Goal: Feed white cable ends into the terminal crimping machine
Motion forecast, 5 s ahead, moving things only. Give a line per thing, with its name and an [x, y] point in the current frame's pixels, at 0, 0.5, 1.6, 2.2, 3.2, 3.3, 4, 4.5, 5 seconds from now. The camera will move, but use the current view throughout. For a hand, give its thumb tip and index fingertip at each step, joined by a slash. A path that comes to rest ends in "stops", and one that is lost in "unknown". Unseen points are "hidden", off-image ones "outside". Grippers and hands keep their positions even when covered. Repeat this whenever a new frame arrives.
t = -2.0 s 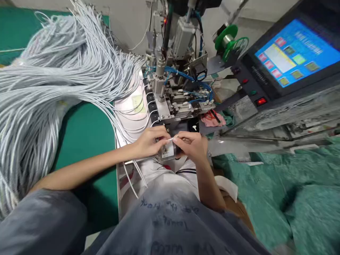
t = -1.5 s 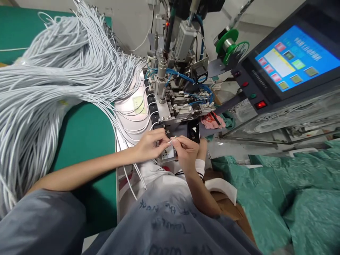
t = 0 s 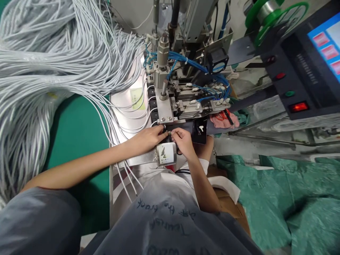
white cable: [154, 134] [155, 133] [148, 125] stops
white cable: [131, 171] [131, 171] [132, 148] [154, 151] [156, 152] [156, 152] [157, 142] [154, 134] [156, 134]
left hand: [158, 136]/[167, 132] [158, 137]/[167, 132] [171, 163]/[177, 157] [170, 156]/[174, 158] [168, 156]/[173, 158] [168, 157]/[172, 158] [167, 147]/[168, 145] [158, 136]/[163, 134] [157, 136]/[167, 132]
right hand: [172, 132]/[171, 134] [170, 130]/[171, 133] [157, 163]/[155, 167] [175, 153]/[171, 153] [174, 153]/[171, 159] [175, 153]/[171, 158] [174, 140]/[170, 146] [171, 131]/[171, 133] [172, 130]/[171, 131]

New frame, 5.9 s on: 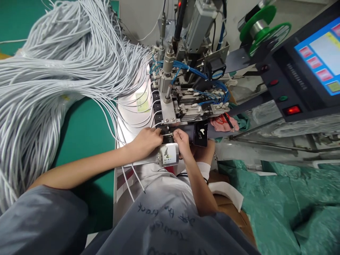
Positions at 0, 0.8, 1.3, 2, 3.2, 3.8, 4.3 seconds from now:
white cable: [161, 135] [162, 135] [162, 135] [152, 125] stops
white cable: [136, 175] [136, 175] [136, 175] [131, 175] [158, 156] [159, 150] [158, 136]
left hand: [155, 139]/[156, 140] [154, 140]/[155, 143] [155, 139]/[155, 142] [154, 130]/[154, 131] [171, 151]/[175, 152] [169, 149]/[166, 151] [164, 138]/[165, 139]
right hand: [173, 131]/[175, 137] [173, 132]/[174, 135] [176, 135]/[171, 131] [138, 180]/[137, 181] [178, 151]/[175, 153] [176, 148]/[174, 155] [179, 135]/[176, 134]

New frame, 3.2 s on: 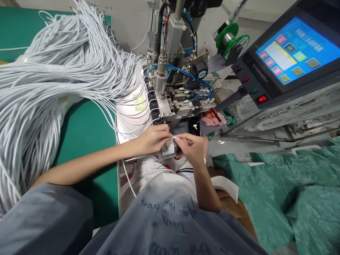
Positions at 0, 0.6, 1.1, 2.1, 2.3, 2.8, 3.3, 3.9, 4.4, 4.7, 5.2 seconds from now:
white cable: [160, 139] [160, 137] [157, 129] [158, 129] [158, 129] [147, 128] [150, 124] stops
white cable: [127, 177] [127, 177] [127, 177] [127, 177] [127, 177] [127, 177] [137, 139] [161, 141] stops
left hand: [170, 137]/[173, 140] [169, 137]/[165, 141] [162, 131]/[163, 132] [162, 131]/[166, 129] [161, 131]/[164, 129] [150, 125]/[152, 124] [176, 148]/[177, 148] [175, 141]/[176, 145] [171, 140]/[174, 142] [171, 140]/[168, 144] [170, 139]/[168, 142]
right hand: [176, 138]/[174, 140] [175, 135]/[173, 142] [176, 128]/[172, 127] [170, 125]/[170, 127] [170, 125]/[171, 129] [161, 147]/[159, 149] [157, 156]/[156, 160] [177, 139]/[175, 140] [178, 138]/[175, 144] [175, 136]/[171, 141] [176, 135]/[173, 142]

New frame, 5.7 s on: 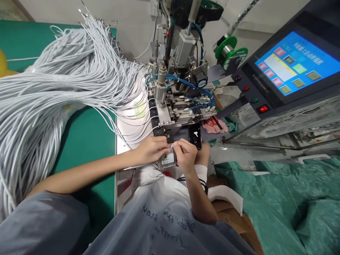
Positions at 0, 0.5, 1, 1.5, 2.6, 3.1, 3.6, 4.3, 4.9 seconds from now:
white cable: [161, 148] [157, 138] [157, 138] [157, 138] [160, 137] [160, 138] [148, 131] hidden hidden
small bunch of white cables: hidden hidden hidden hidden hidden hidden [136, 82] [126, 62] [111, 35]
left hand: [169, 148]/[169, 149] [159, 138]/[163, 138] [159, 138]/[167, 135] [160, 139]/[166, 135] [156, 139]/[157, 139] [153, 140]/[153, 143] [150, 130]/[152, 131] unknown
right hand: [174, 143]/[173, 152] [172, 135]/[170, 136] [170, 134]/[170, 136] [169, 132]/[170, 135] [169, 132]/[171, 138] [169, 132]/[171, 138] [173, 142]/[171, 146] [162, 146]/[162, 150] [163, 148]/[162, 153]

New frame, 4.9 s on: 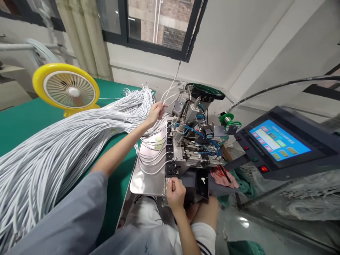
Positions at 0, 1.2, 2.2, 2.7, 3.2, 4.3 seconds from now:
small bunch of white cables: [161, 106] [189, 170] [186, 162] [184, 163] [184, 161] [182, 157]
left hand: [162, 101]/[167, 108] [181, 170]/[179, 173] [182, 163]/[176, 166] [183, 164]/[177, 167] [182, 163]/[171, 165] [181, 160]/[169, 164]
right hand: [171, 180]/[169, 186] [215, 188]/[208, 196] [191, 172]/[187, 169] [191, 166]/[187, 172] [189, 166]/[186, 170] [187, 163]/[185, 168]

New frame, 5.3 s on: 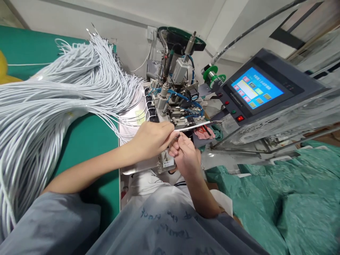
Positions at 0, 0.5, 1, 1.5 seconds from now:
right hand: [178, 134]/[177, 139] [185, 134]/[181, 142] [164, 153]/[160, 154] [163, 154]/[159, 153]

